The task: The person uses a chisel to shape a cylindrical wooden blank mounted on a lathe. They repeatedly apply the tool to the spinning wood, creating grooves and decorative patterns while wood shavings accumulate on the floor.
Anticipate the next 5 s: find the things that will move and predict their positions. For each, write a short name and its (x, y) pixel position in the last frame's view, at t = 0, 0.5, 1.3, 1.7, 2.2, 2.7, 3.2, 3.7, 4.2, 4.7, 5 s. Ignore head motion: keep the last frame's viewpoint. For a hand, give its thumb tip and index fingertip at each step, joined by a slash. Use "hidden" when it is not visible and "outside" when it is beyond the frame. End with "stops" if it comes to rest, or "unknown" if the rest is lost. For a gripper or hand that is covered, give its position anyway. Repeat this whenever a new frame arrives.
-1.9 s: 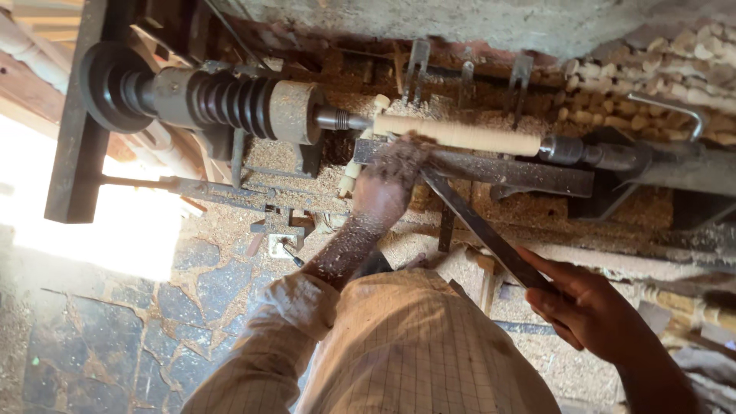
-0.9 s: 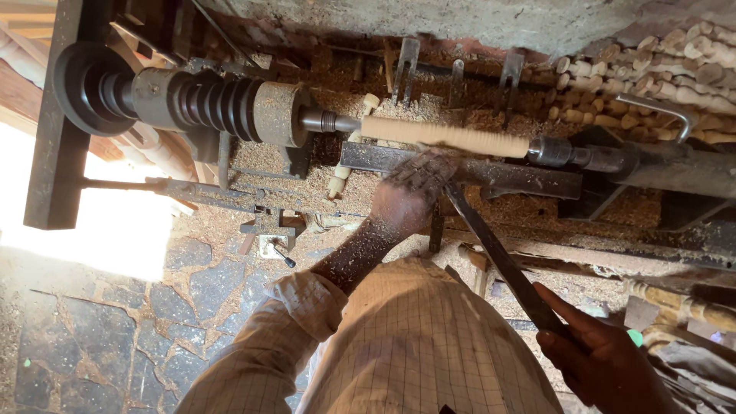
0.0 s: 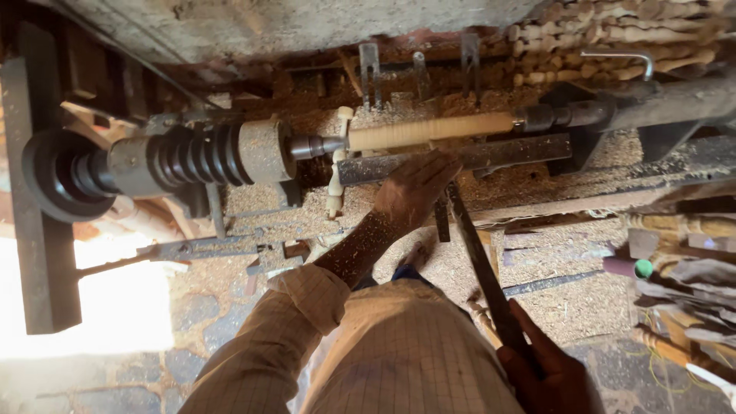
long dark turning chisel: (481, 265) (461, 272) (485, 247) (517, 254) (473, 272) (453, 262) (530, 250) (525, 266) (463, 276) (475, 258) (543, 237)
left hand: (447, 168)/(458, 161) (453, 173)/(468, 170) (433, 174)/(435, 164) (463, 166)/(470, 160) (450, 181)/(469, 177) (401, 174)/(404, 165) (451, 172)/(454, 159) (479, 163)/(492, 160) (444, 172)/(457, 173) (411, 173)/(412, 163) (440, 174)/(459, 159)
right hand: (500, 346)/(513, 301) (455, 356)/(483, 311) (535, 339)/(538, 295) (560, 348)/(564, 305) (472, 363)/(499, 316) (488, 350)/(496, 301) (583, 323)/(573, 280) (548, 364)/(562, 316) (459, 360)/(490, 307) (514, 327)/(509, 285) (597, 299)/(578, 256)

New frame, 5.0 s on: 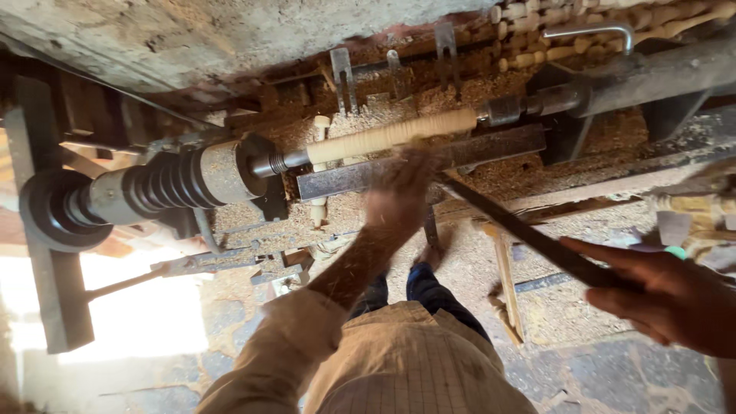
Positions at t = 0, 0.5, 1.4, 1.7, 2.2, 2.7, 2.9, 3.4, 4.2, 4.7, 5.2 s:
long dark turning chisel: (529, 235) (542, 250) (369, 296) (363, 294) (375, 296) (334, 299) (338, 298) (335, 284) (332, 291) (360, 298) (359, 299)
left hand: (414, 175)/(432, 158) (479, 165)/(495, 154) (360, 208)/(371, 194) (366, 202)/(376, 193) (360, 208)/(382, 195) (358, 195)/(359, 190) (349, 189)/(356, 189) (344, 185)/(359, 184) (353, 196)/(371, 190) (377, 195)/(390, 193) (370, 194)/(384, 188)
right hand: (593, 301)/(575, 253) (586, 342)/(594, 288) (359, 398)/(399, 360) (344, 404)/(383, 356) (367, 408)/(401, 365) (306, 381)/(351, 340) (314, 375)/(359, 330) (304, 367)/(348, 328) (288, 367)/(336, 338) (327, 374)/(368, 338) (334, 379)/(372, 343)

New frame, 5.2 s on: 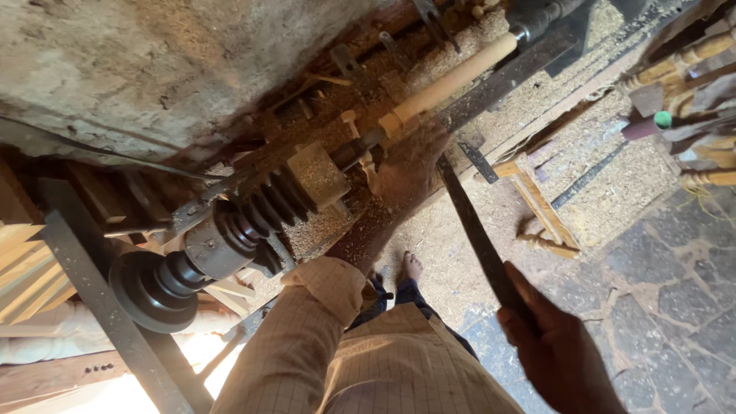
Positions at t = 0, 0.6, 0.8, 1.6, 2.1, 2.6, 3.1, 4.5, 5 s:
long dark turning chisel: (477, 236) (466, 240) (468, 235) (507, 220) (532, 189) (530, 183) (524, 185) (574, 172) (586, 160)
left hand: (434, 144)/(446, 133) (428, 148)/(440, 138) (425, 148)/(433, 132) (452, 137)/(459, 129) (447, 129)/(459, 116) (440, 137)/(452, 118) (436, 137)/(449, 115) (408, 198)/(391, 181) (375, 164)/(353, 169)
right hand: (503, 310)/(511, 267) (481, 316)/(497, 275) (487, 311)/(502, 274) (554, 297)/(554, 255) (600, 250)/(586, 212) (614, 243)/(593, 205) (600, 241)/(579, 206) (634, 270)/(629, 223) (647, 261)/(642, 220)

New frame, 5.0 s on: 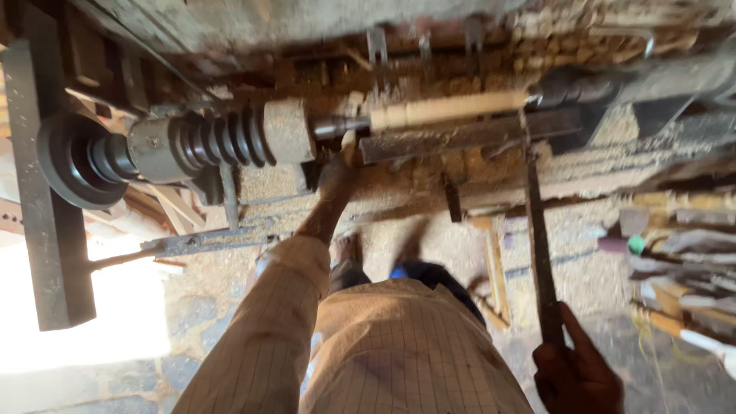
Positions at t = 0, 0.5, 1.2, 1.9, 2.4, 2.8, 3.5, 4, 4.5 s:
long dark turning chisel: (539, 241) (602, 215) (570, 242) (516, 258) (506, 249) (503, 240) (496, 241) (490, 254) (478, 255)
finished turned wooden spindle: (348, 144) (410, 212) (457, 120) (458, 117) (457, 116) (458, 115) (344, 179) (350, 152) (350, 152)
left hand: (361, 156)/(340, 151) (391, 231)/(388, 217) (448, 125)/(456, 109) (447, 132)/(452, 109) (447, 129)/(453, 108) (448, 123)/(454, 102) (338, 202)/(326, 183) (466, 163)/(476, 155) (463, 160)/(473, 152)
right hand: (544, 354)/(559, 317) (603, 318)/(618, 279) (566, 336)/(584, 296) (546, 347)/(559, 307) (540, 342)/(551, 301) (534, 335)/(543, 293) (522, 331)/(534, 296) (506, 335)/(521, 297) (492, 348)/(509, 307)

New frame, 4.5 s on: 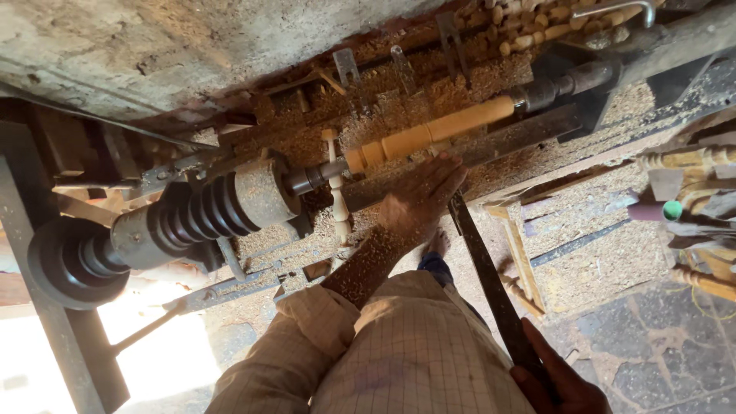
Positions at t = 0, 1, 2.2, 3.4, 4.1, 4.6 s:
long dark turning chisel: (488, 276) (482, 284) (501, 256) (456, 283) (469, 296) (496, 278)
left hand: (455, 178)/(464, 168) (459, 180)/(468, 173) (456, 172)/(463, 164) (423, 189)/(450, 172) (446, 194)/(459, 183) (454, 182)/(459, 175)
right hand: (518, 369)/(531, 322) (505, 378)/(521, 334) (546, 349)/(551, 297) (463, 371)/(484, 330) (479, 388)/(505, 346) (535, 396)/(550, 336)

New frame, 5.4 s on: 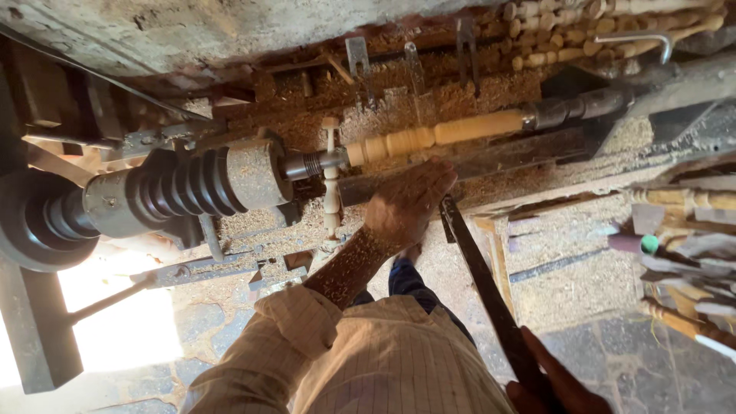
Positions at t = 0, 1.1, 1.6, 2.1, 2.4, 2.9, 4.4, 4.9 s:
long dark turning chisel: (483, 279) (479, 281) (511, 256) (482, 271) (471, 286) (475, 285) (486, 279) (543, 237)
left hand: (441, 179)/(451, 173) (451, 189)/(460, 179) (447, 178)/(451, 171) (440, 176)/(452, 170) (449, 184)/(462, 176) (453, 187)/(463, 179) (456, 183)/(468, 173) (455, 185)/(453, 164)
right hand: (514, 384)/(531, 336) (504, 388)/(523, 345) (583, 359)/(579, 302) (524, 365)/(541, 321) (481, 385)/(506, 344) (494, 383)/(516, 339) (504, 380)/(525, 333) (618, 310)/(594, 260)

